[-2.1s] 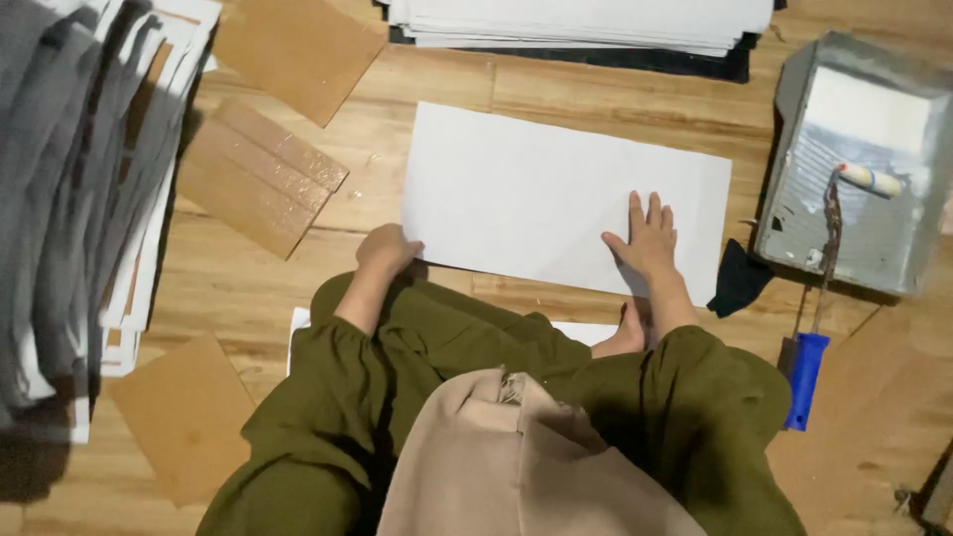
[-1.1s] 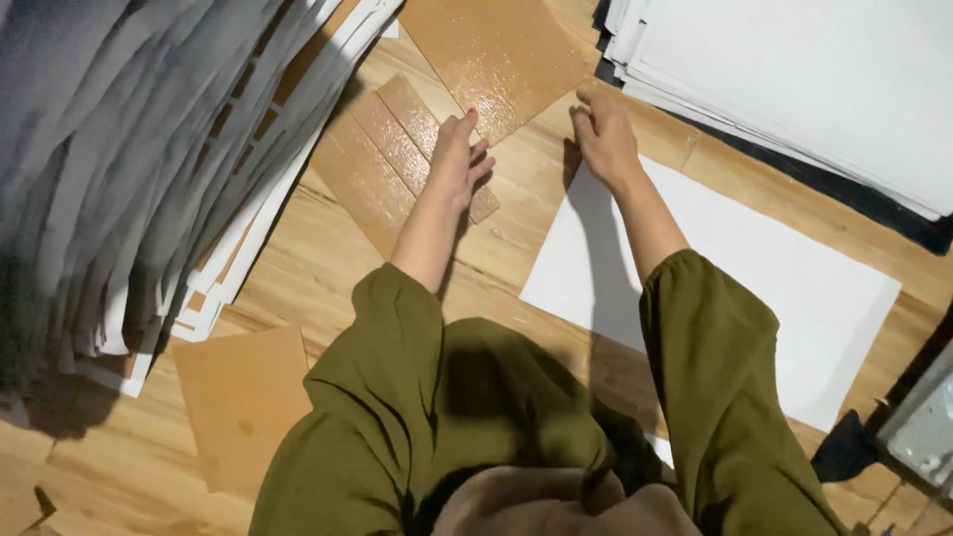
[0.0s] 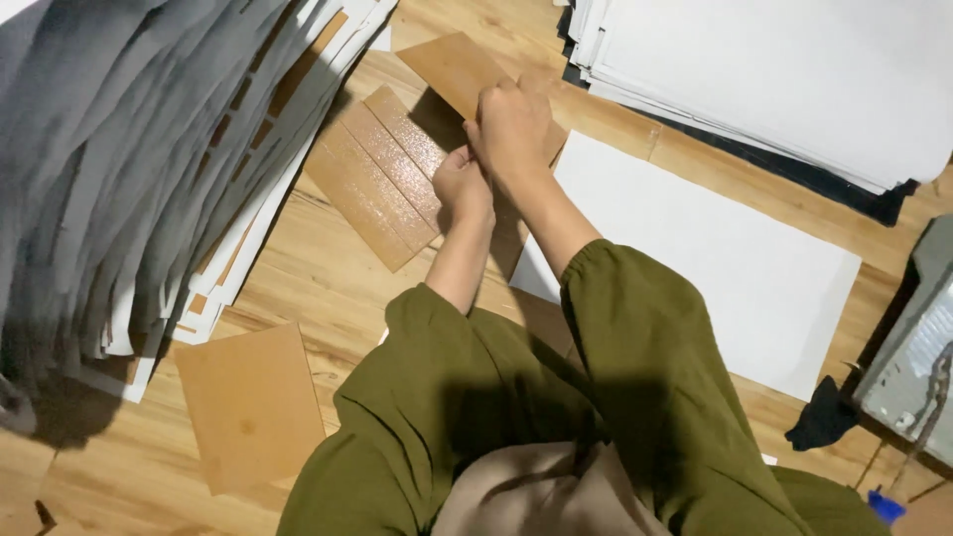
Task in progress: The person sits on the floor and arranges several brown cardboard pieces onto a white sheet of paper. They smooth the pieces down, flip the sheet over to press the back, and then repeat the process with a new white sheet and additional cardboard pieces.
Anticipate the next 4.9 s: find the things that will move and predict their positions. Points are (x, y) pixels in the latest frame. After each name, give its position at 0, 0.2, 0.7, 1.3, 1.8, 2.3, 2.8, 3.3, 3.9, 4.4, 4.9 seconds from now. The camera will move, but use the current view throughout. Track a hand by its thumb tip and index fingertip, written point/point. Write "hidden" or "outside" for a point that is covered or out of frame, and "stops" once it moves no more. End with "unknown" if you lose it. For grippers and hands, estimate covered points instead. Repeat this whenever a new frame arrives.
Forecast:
large brown cardboard panel: (469, 86) (467, 108) (639, 232) (624, 261) stops
left hand: (477, 146)/(485, 148) (486, 175)/(494, 164) (551, 259)/(544, 253) (544, 277)/(542, 276) (543, 276)/(540, 278) (543, 279)/(539, 280) (543, 280)/(538, 283) (543, 280)/(538, 283) (544, 281)/(539, 283) (542, 279)/(539, 282) (544, 279)/(542, 267)
right hand: (477, 124)/(489, 117) (488, 120)/(494, 115) (692, 254)/(695, 257) (657, 289)/(658, 290) (656, 288)/(660, 289) (656, 289)/(661, 292) (654, 290)/(660, 294) (657, 290)/(661, 295) (659, 289)/(664, 292) (653, 286)/(663, 294) (651, 290)/(668, 285)

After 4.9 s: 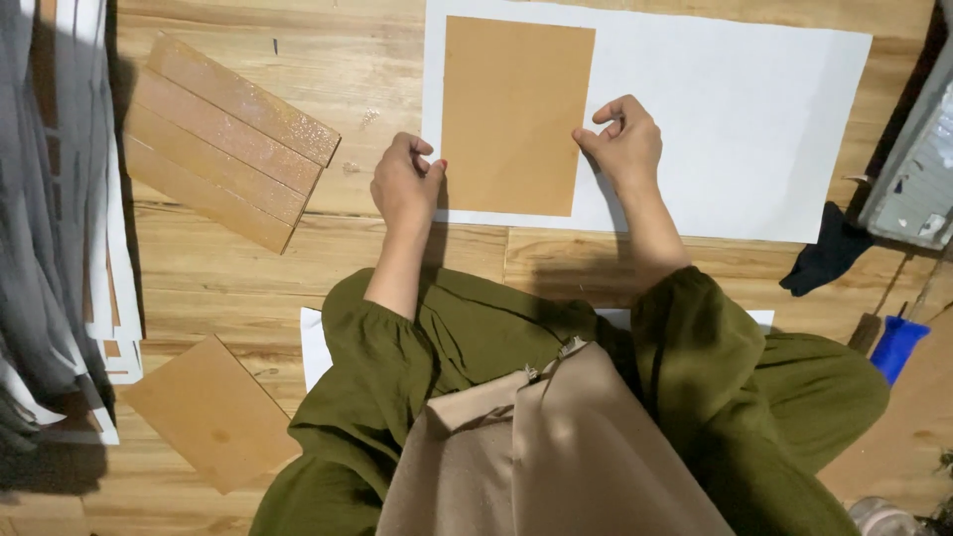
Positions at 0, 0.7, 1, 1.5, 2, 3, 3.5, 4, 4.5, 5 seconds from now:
large brown cardboard panel: (515, 116) (493, 116) stops
narrow brown cardboard strip: (244, 98) (244, 98) (244, 98) (244, 98) (224, 84) (438, 103) (592, 105) (613, 103) (589, 111) (589, 113)
left hand: (436, 168)/(426, 153) (418, 170)/(412, 123) (410, 172)/(407, 129) (310, 200)/(275, 179) (279, 275)/(243, 257) (458, 175)/(454, 170) (565, 174)/(563, 172) (565, 166)/(531, 103) (582, 180)/(568, 121) (574, 187)/(570, 124)
right hand: (580, 135)/(600, 123) (562, 135)/(570, 93) (556, 137)/(561, 94) (468, 153)/(476, 125) (327, 160)/(314, 108) (528, 216)/(530, 192) (603, 168)/(611, 164) (617, 157)/(618, 158) (607, 156)/(606, 163) (607, 158)/(611, 170)

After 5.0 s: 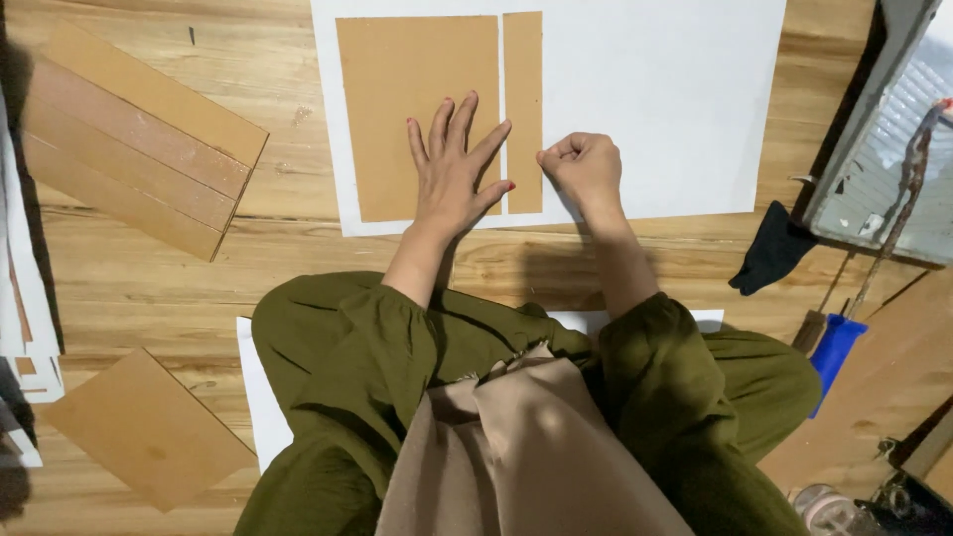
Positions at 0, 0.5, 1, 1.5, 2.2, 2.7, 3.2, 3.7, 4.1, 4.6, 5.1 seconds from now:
left hand: (514, 186)/(507, 122) (512, 189)/(508, 126) (513, 191)/(510, 124) (514, 189)/(511, 124) (514, 190)/(510, 127) (513, 190)/(510, 125) (442, 165)/(424, 111) (195, 264)/(138, 245) (217, 276)/(167, 256) (212, 276)/(163, 258) (233, 166)/(243, 163)
right hand: (544, 157)/(549, 168) (546, 160)/(548, 167) (545, 159)/(551, 167) (546, 159)/(550, 166) (546, 160)/(550, 168) (546, 161)/(550, 168) (543, 156)/(555, 120) (261, 189)/(268, 158) (232, 201)/(238, 157) (239, 164)/(248, 155) (294, 168)/(284, 172)

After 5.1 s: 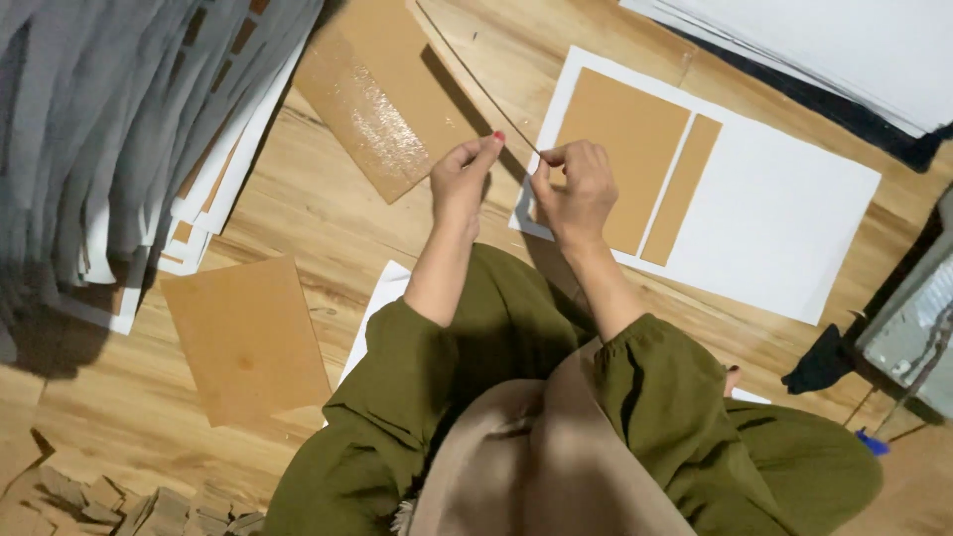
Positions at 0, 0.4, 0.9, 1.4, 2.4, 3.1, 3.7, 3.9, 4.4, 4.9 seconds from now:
narrow brown cardboard strip: (476, 82) (580, 147) (664, 143) (723, 186) (699, 192) (690, 192) (682, 196) (680, 196) stops
left hand: (499, 143)/(493, 144) (588, 178)/(577, 182) (664, 198)/(656, 196) (711, 218)/(708, 216) (683, 243)/(690, 199) (687, 253)/(701, 206) (688, 255)/(700, 208) (691, 256)/(699, 209) (701, 244)/(712, 191) (702, 220)/(719, 170)
right hand: (549, 160)/(547, 160) (649, 219)/(652, 230) (725, 233)/(728, 223) (760, 229)/(756, 230) (729, 239)/(723, 238) (725, 240)/(726, 244) (720, 243)/(726, 231) (720, 244)/(727, 231) (728, 242)/(740, 224) (724, 244)/(744, 204)

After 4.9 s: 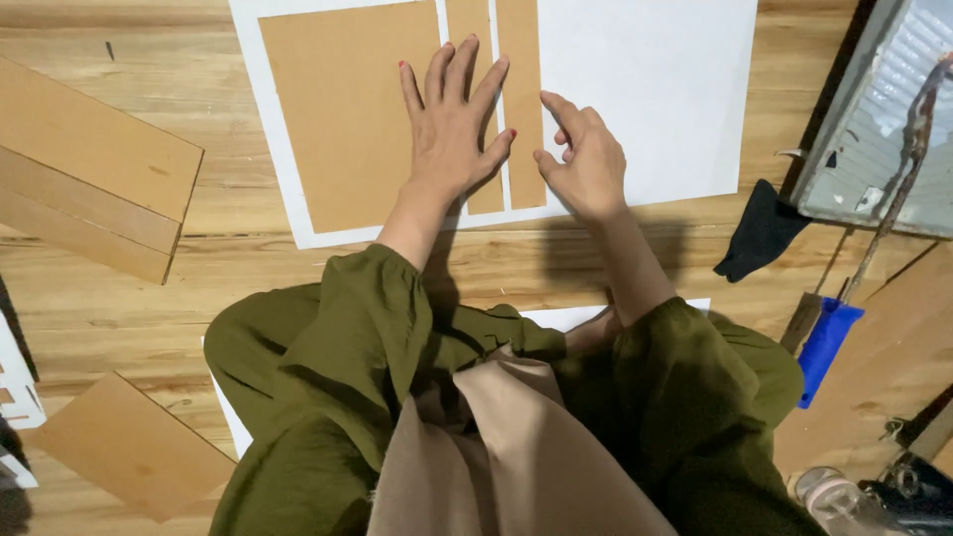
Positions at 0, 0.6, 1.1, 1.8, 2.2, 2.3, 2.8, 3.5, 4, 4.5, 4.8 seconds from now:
white paper sheet: (545, 82) (545, 82) (545, 82) (471, 121) (464, 99) stops
narrow brown cardboard strip: (521, 97) (493, 98) stops
left hand: (515, 133)/(503, 61) (510, 135)/(502, 60) (449, 134)/(420, 58) (390, 236)/(367, 154) (432, 236)/(416, 166) (433, 235)/(419, 173) (434, 228)/(421, 176) (433, 227)/(421, 176) (433, 226)/(421, 175) (437, 229)/(420, 172) (430, 226)/(417, 169)
right hand: (545, 156)/(545, 95) (542, 158)/(540, 96) (590, 137)/(603, 72) (558, 191)/(584, 129) (467, 238)/(473, 180) (468, 231)/(474, 180) (461, 222)/(464, 176) (461, 221)/(462, 178) (462, 222)/(461, 177) (487, 222)/(497, 161) (490, 218)/(499, 162)

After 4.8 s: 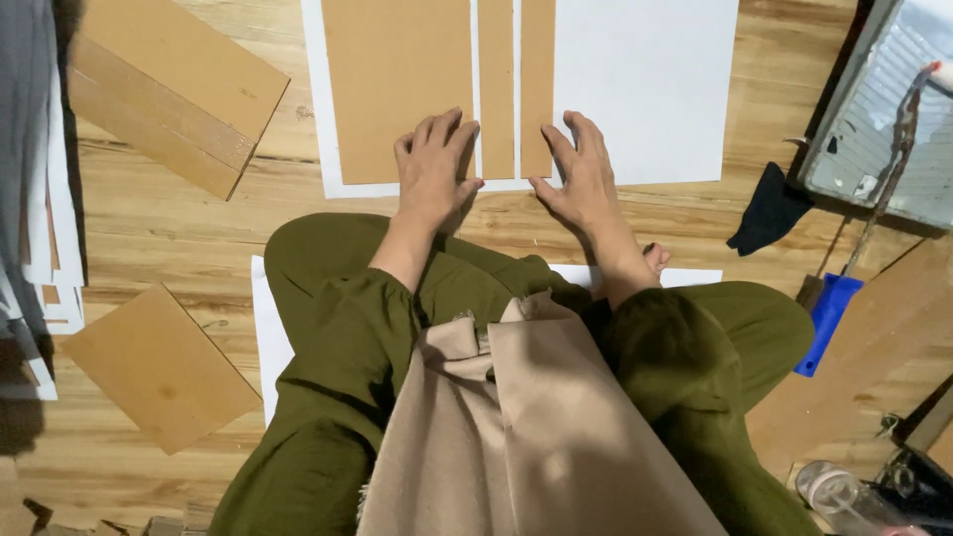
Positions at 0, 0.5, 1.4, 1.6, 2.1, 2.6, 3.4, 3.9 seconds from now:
large brown cardboard panel: (161, 366) (161, 366) (161, 366) (161, 366) (143, 362) (132, 377) (88, 346) (430, 91)
left hand: (479, 182)/(475, 128) (481, 192)/(470, 121) (93, 323)/(63, 318) (60, 425)/(47, 422) (114, 434)/(115, 429) (85, 467)/(82, 457) (118, 393)/(85, 389) (318, 168)/(299, 156)
right hand: (532, 183)/(546, 130) (533, 180)/(549, 123) (554, 181)/(554, 151) (512, 180)/(508, 158) (201, 378)/(207, 360) (214, 367)/(223, 356) (105, 341)/(135, 330) (559, 74)/(557, 67)

